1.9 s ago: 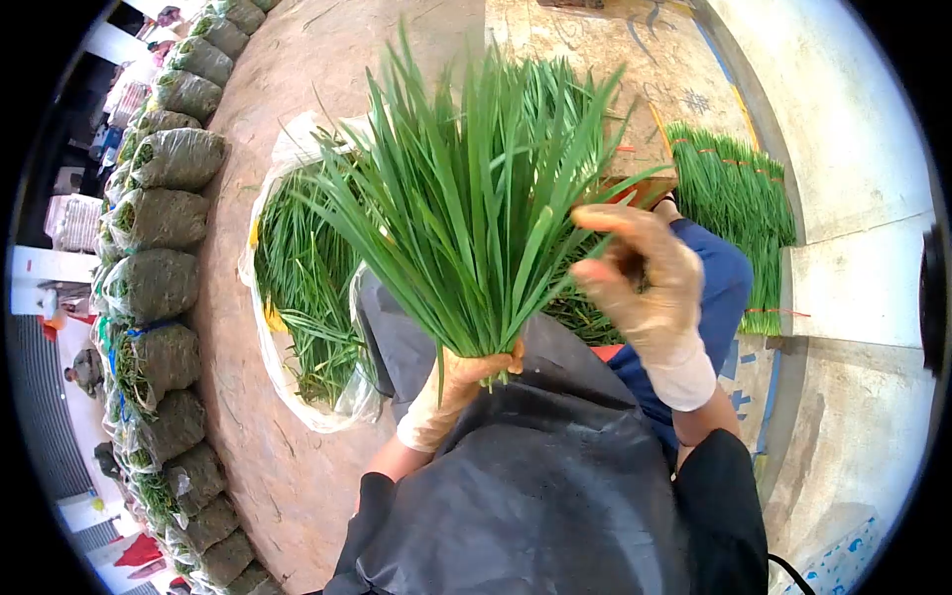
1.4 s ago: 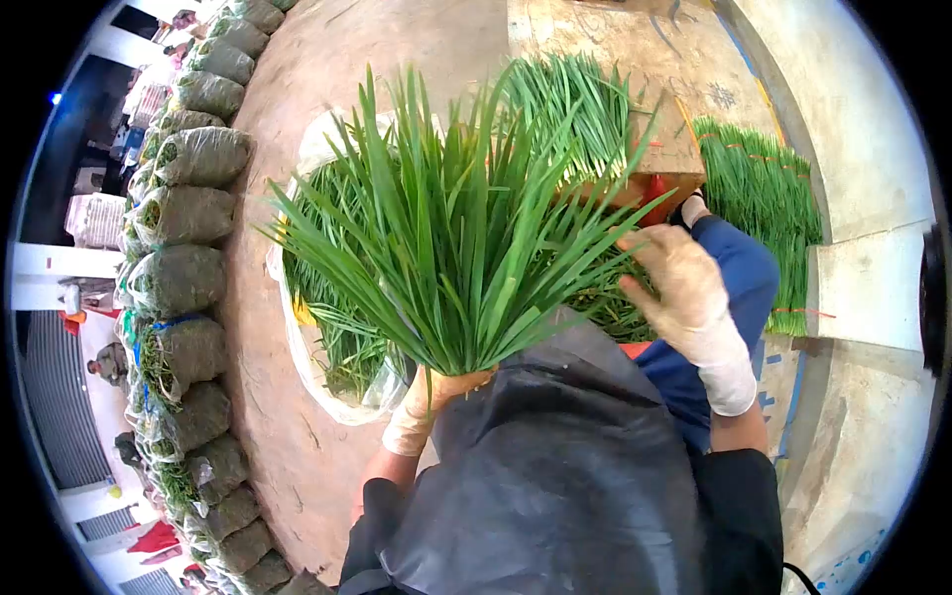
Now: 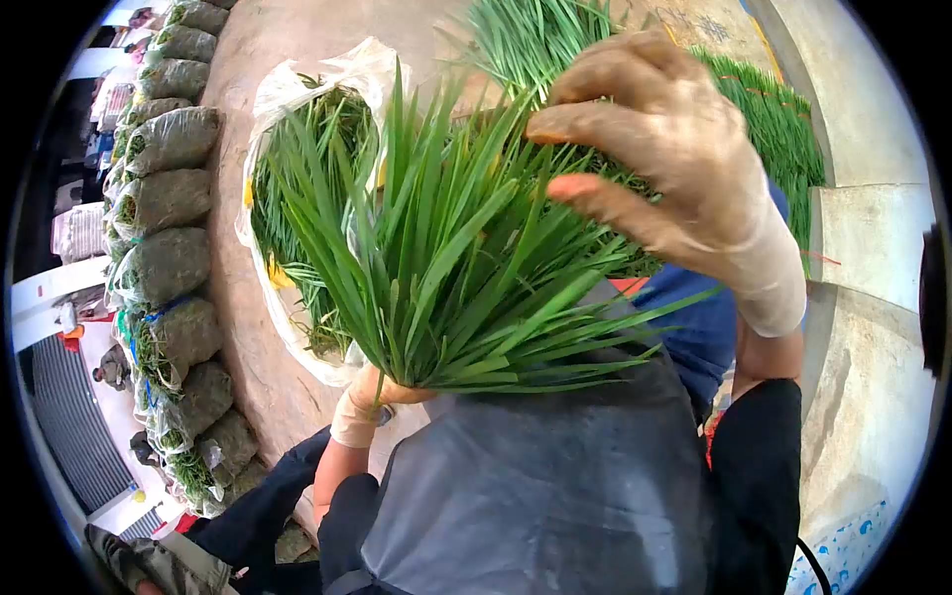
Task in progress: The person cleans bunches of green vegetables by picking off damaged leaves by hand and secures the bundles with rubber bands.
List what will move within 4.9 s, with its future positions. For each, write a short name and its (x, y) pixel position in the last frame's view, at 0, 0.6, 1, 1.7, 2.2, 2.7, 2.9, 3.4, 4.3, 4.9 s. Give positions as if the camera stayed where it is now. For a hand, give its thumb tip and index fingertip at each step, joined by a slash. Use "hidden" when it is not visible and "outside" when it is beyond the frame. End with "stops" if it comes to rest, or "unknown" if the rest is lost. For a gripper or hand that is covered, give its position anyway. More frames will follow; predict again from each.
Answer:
handful of green chives: (439, 268) (436, 288) (425, 284) (444, 279) (444, 278) (441, 276) (438, 276) (433, 276) (443, 281) (448, 283)
left hand: (439, 375)/(454, 348) (426, 394)/(436, 373) (435, 394)/(447, 366) (436, 387)/(444, 361) (428, 381)/(441, 353) (431, 375)/(443, 344) (430, 386)/(445, 355) (438, 392)/(448, 354) stops
right hand: (570, 190)/(554, 124) (608, 200)/(603, 163) (504, 253)/(511, 227) (585, 201)/(586, 201) (560, 251)/(562, 236) (561, 230)/(573, 207) (586, 186)/(588, 161) (531, 255)/(524, 211) (569, 196)/(566, 161) (581, 191)/(572, 178)

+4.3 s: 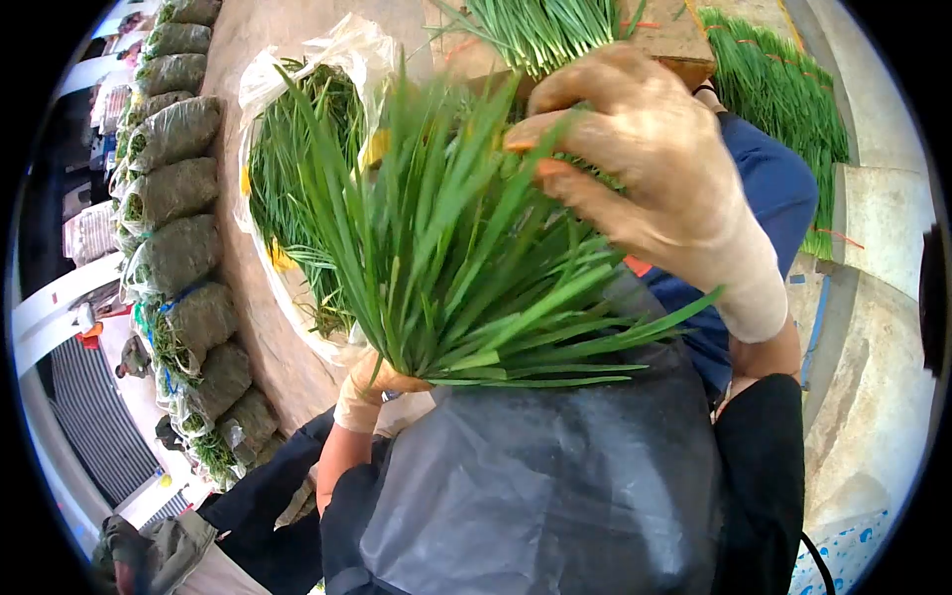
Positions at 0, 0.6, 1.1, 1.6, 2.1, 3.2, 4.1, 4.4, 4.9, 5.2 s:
handful of green chives: (439, 260) (446, 261) (439, 258) (451, 256) (465, 256) (473, 261) (476, 258) (486, 252) (480, 252) (487, 247)
left hand: (437, 374)/(449, 341) (437, 373)/(450, 339) (434, 363)/(444, 333) (433, 367)/(447, 338) (435, 373)/(451, 342) (433, 366)/(454, 329) (441, 360)/(463, 334) (435, 355)/(456, 331) (446, 355)/(455, 324) (444, 355)/(450, 320)
right hand: (544, 178)/(538, 137) (567, 167)/(559, 151) (520, 247)/(528, 235) (512, 218)/(507, 176) (508, 204)/(517, 148) (624, 133)/(619, 141) (560, 167)/(551, 162) (612, 134)/(609, 99) (482, 277)/(486, 231) (589, 170)/(588, 118)

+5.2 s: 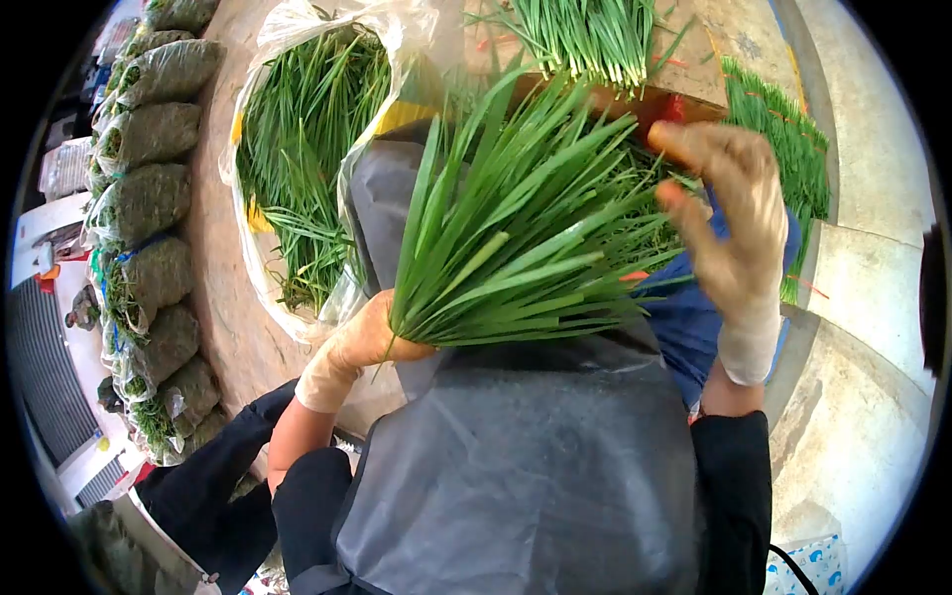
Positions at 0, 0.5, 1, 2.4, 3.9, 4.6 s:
handful of green chives: (498, 238) (525, 207) (492, 184) (492, 169) (450, 237) (464, 219)
left hand: (438, 344)/(448, 307) (408, 302)/(412, 229) (318, 232)/(334, 167) (310, 233)/(343, 178) (306, 268)/(265, 243) (327, 243)/(296, 207)
right hand: (663, 184)/(671, 140) (643, 191)/(640, 171) (818, 254)/(805, 231) (553, 371)/(555, 363) (647, 159)/(658, 124) (728, 61)/(720, 29)

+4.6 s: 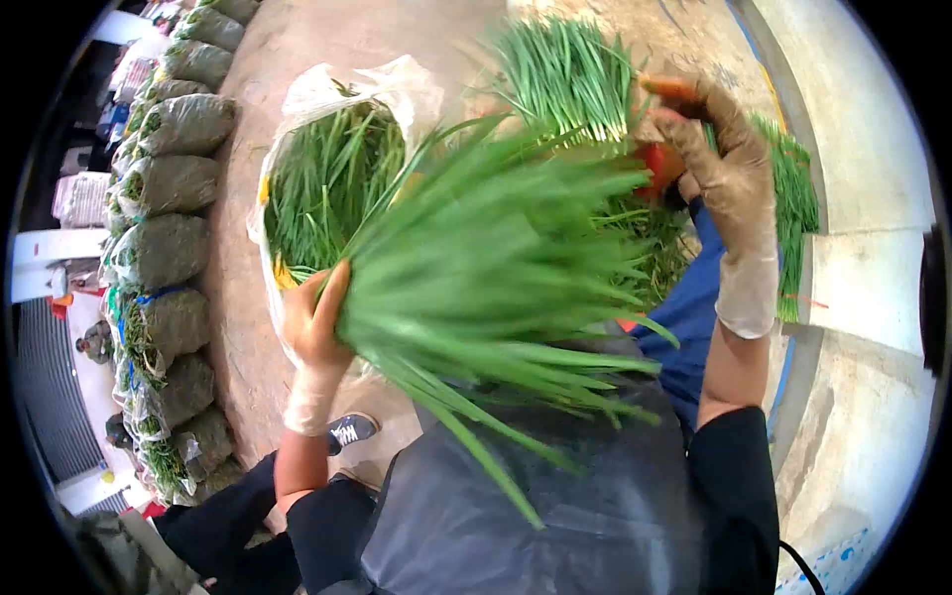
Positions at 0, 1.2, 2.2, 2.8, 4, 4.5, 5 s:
handful of green chives: (476, 275) (517, 191) (493, 201) (489, 208) (498, 209) (499, 209) (470, 193)
left hand: (361, 296)/(335, 265) (545, 337)/(551, 288) (527, 368)/(547, 293) (507, 376)/(540, 297) (526, 357)/(524, 304) (536, 349)/(536, 310) (498, 322)/(500, 294)
right hand: (661, 123)/(657, 95) (800, 162)/(810, 134) (541, 219)/(545, 159) (526, 236)/(528, 197) (611, 228)/(624, 188) (560, 205)/(572, 174) (626, 236)/(632, 195)

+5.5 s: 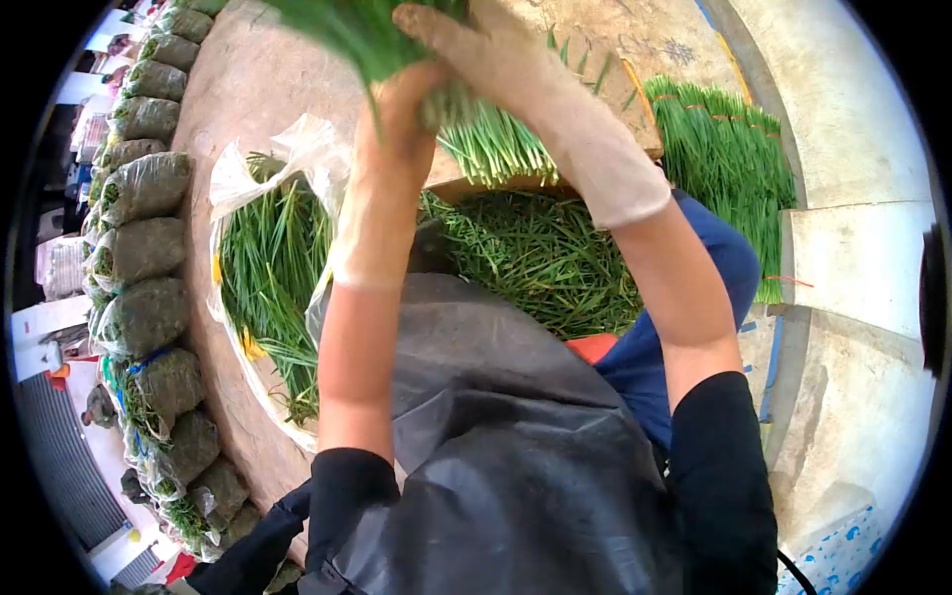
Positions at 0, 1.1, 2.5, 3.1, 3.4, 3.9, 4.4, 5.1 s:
handful of green chives: (379, 30) (485, 78) hidden hidden hidden hidden hidden hidden
red tie band: hidden (576, 112) (424, 139) (428, 136) (432, 131) (533, 72) (468, 125) (458, 125)
left hand: (416, 100)/(445, 71) (528, 118)/(460, 93) (408, 157)/(400, 157) (414, 149)/(407, 151) (414, 135)/(412, 135) (444, 126)/(443, 123) (471, 135)/(471, 132) (464, 130)/(463, 131)
right hand: (400, 19)/outside (524, 128)/(534, 114) (554, 105)/(555, 113) (574, 131)/(579, 119) (576, 123)/(574, 117) (533, 92)/(527, 87) (481, 128)/(481, 126) (472, 137)/(478, 133)

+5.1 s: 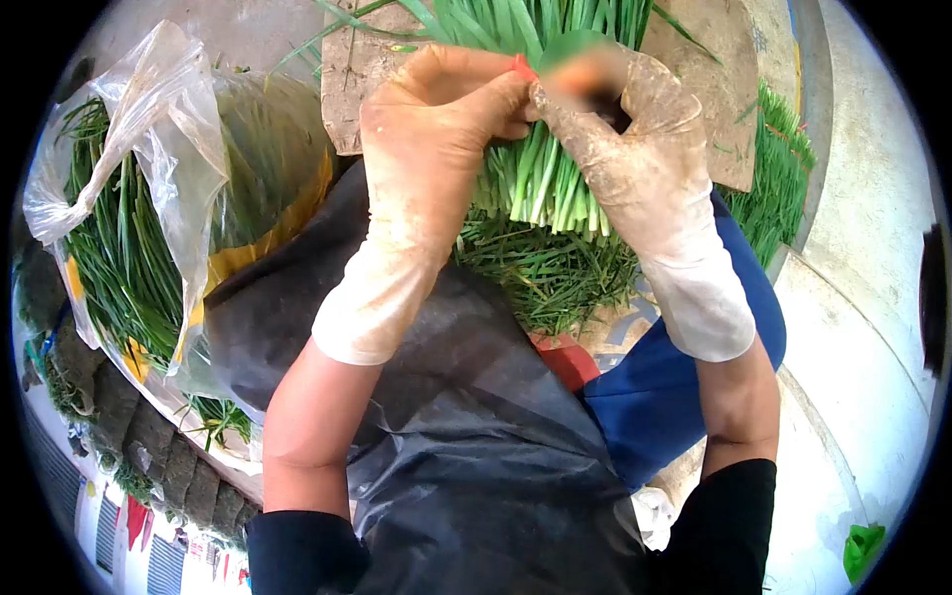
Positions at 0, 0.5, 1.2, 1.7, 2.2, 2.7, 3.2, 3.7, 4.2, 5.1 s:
large bundle of green chives: (535, 45) (535, 45) (535, 45) (535, 45) (545, 90) (585, 32) (564, 23) outside outside outside
red tie band: (524, 68) (520, 65) (537, 81) (543, 88) (641, 128) (638, 102) (643, 90) (642, 104) (640, 124) (555, 51)
left hand: (524, 76)/(513, 70) (526, 75)/(510, 79) (530, 68)/(534, 50) (527, 76)/(534, 66) (590, 67)/(585, 53) (635, 129)/(520, 24) (619, 55)/(585, 49) (642, 119)/outside (674, 75)/outside (508, 150)/(480, 6)
right hand: (542, 104)/(556, 96) (538, 97)/(557, 96) (550, 86)/(562, 77) (547, 91)/(553, 78) (614, 72)/(588, 54) (703, 134)/(677, 123) (660, 78)/(629, 73) (684, 69)/(674, 22) (670, 74)/(675, 33) (583, 101)/(607, 87)

